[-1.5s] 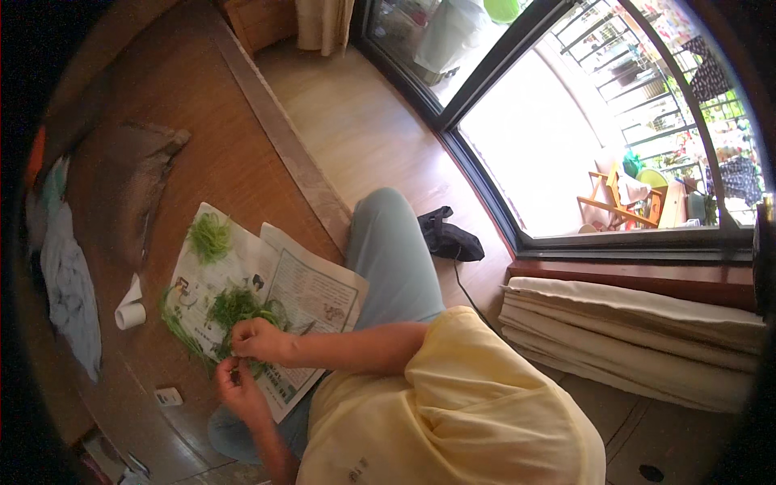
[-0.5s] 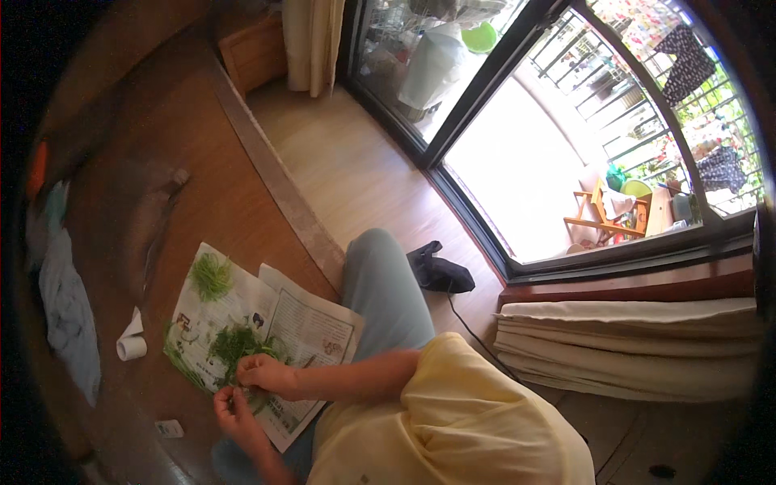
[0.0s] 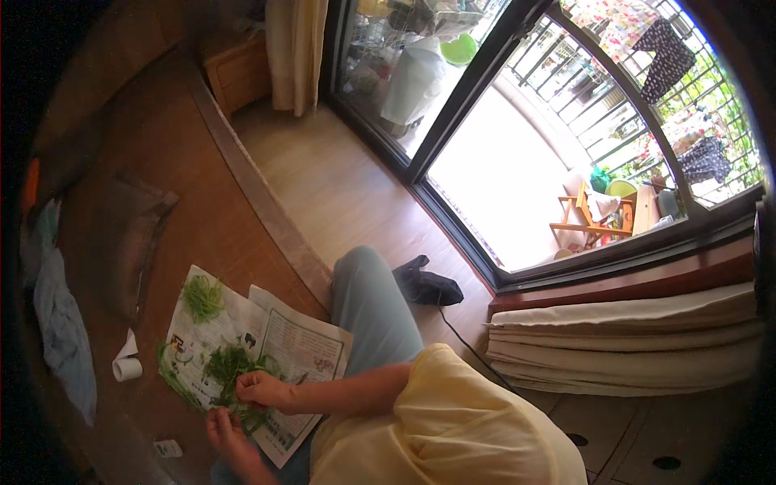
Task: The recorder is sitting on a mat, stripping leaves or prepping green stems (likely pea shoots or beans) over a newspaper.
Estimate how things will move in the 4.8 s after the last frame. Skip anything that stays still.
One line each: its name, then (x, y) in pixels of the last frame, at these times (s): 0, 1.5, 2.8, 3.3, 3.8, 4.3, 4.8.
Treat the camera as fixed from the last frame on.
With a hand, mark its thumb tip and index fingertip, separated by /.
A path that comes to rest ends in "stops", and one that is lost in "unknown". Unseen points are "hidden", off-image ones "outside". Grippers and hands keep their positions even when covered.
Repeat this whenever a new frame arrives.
left hand: (217, 410)/(221, 410) (233, 415)/(232, 410) (232, 408)/(227, 404) (227, 406)/(225, 401) (205, 413)/(203, 409) (204, 418)/(206, 417) (210, 416)/(212, 414)
right hand: (239, 395)/(246, 396) (233, 394)/(227, 393) (229, 401)/(227, 396) (234, 395)/(233, 392) (247, 388)/(244, 387) (230, 375)/(227, 370) (234, 400)/(224, 398)

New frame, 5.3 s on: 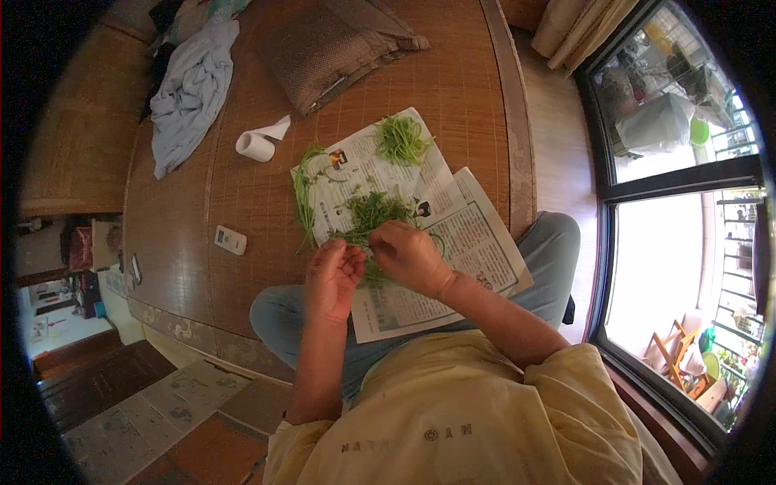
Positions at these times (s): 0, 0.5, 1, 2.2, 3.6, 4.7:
short green vegetable stem: (359, 246) (367, 248) (375, 255) (355, 236) (371, 234) (368, 236)
left hand: (339, 244)/(339, 243) (351, 249)/(347, 240) (367, 265)/(366, 260) (334, 243)/(338, 239) (359, 250)/(362, 242) (355, 244)/(357, 239)
right hand: (380, 250)/(378, 241) (387, 257)/(385, 254) (387, 256)/(390, 252) (397, 255)/(396, 251) (390, 236)/(388, 234) (388, 247)/(384, 239)

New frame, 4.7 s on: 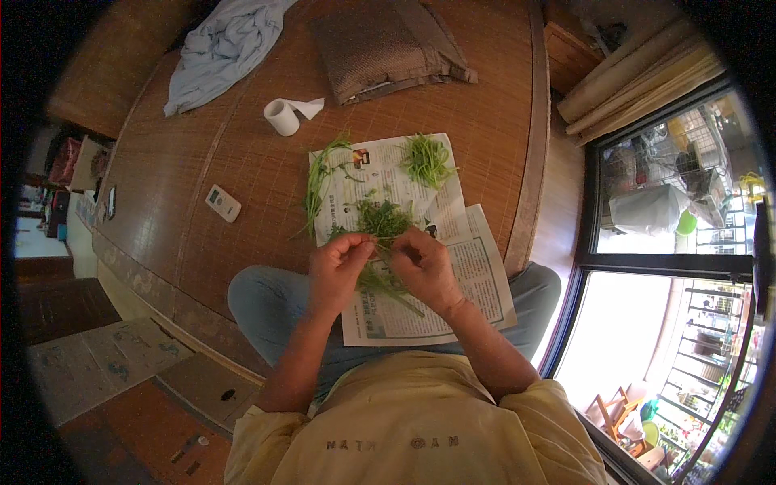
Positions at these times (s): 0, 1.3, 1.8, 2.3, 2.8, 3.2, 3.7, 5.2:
short green vegetable stem: (382, 242) (370, 242) (428, 173) hidden hidden hidden hidden hidden
long green vegetable stem: hidden hidden hidden hidden (314, 196) (324, 207) (388, 241) (381, 234)
left hand: (368, 247)/(370, 242) (360, 243)/(367, 241) (358, 254)/(367, 250) (323, 219)/(323, 211) (313, 219)/(311, 215) (329, 229)/(330, 225) (368, 264)/(372, 260) (352, 246)/(350, 239)
right hand: (399, 258)/(398, 250) (384, 255)/(384, 249) (428, 177)/(433, 173) (408, 248)/(408, 244) (393, 260)/(391, 256) (388, 249)/(387, 242) (401, 238)/(396, 236) (416, 234)/(413, 229)

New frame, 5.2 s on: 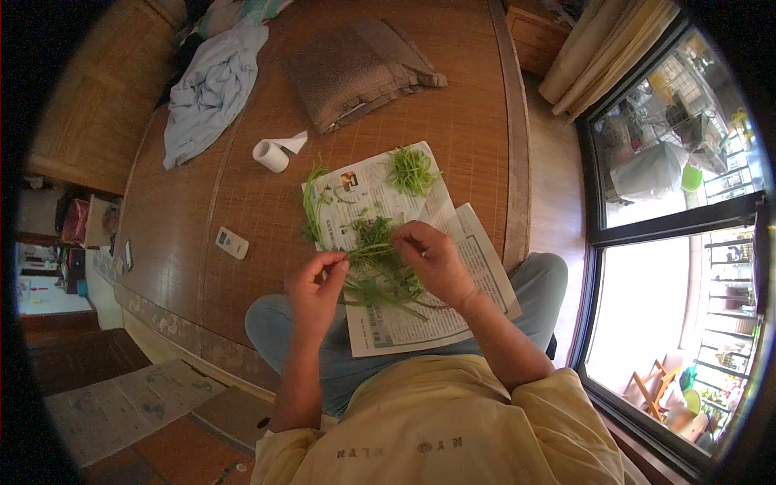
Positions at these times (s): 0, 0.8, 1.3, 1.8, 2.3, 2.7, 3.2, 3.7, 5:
long green vegetable stem: (369, 249) (369, 253) (372, 255) (365, 253) (371, 255) (379, 259) (377, 257) (373, 253) (340, 238)
left hand: (344, 264)/(342, 257) (345, 266)/(344, 259) (357, 270)/(358, 264) (341, 265)/(339, 259) (349, 268)/(349, 262) (375, 281)/(372, 271) (383, 280)/(381, 271) (369, 263)/(367, 256) (279, 225)/(285, 222)
right hand: (401, 243)/(398, 239) (400, 254)/(399, 257) (398, 248)/(397, 256) (396, 254)/(394, 248) (399, 255)/(395, 259) (393, 253)/(389, 254) (387, 254)/(385, 256) (382, 256)/(381, 258) (405, 252)/(390, 252)

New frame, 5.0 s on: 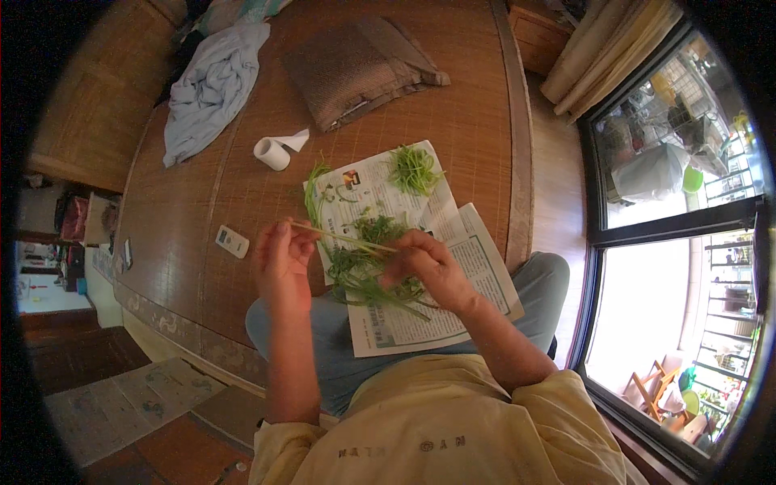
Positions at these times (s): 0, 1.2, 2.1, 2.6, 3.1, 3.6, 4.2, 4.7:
long green vegetable stem: (343, 238) (328, 235) (268, 243) (302, 245) (323, 250) (328, 247) (367, 254) (377, 255)
left hand: (281, 224)/(287, 221) (274, 229)/(287, 224) (227, 247)/(232, 238) (267, 242)/(280, 232) (297, 240)/(310, 234) (300, 239)/(315, 231) (358, 259)/(358, 247) (369, 268)/(367, 261)
right hand: (409, 252)/(393, 252) (431, 234)/(420, 238) (468, 206)/(455, 211) (391, 239)/(387, 234) (398, 234)/(388, 225) (391, 265)/(386, 263) (392, 262)/(391, 265) (392, 255)/(390, 260)

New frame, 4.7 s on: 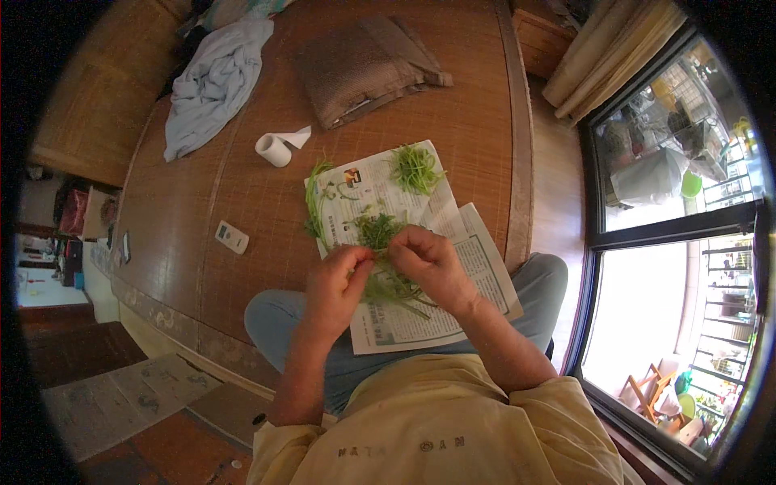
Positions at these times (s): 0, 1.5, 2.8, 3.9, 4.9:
long green vegetable stem: (378, 252) (289, 235) (329, 249) (377, 256) (371, 252)
left hand: (370, 265)/(369, 258) (240, 229)/(243, 221) (286, 238)/(295, 239) (369, 265)/(368, 258) (360, 260)/(361, 254)
right hand: (394, 252)/(392, 257) (413, 246)/(409, 247) (394, 261)/(385, 246) (400, 254)/(399, 258) (389, 260)/(387, 256)

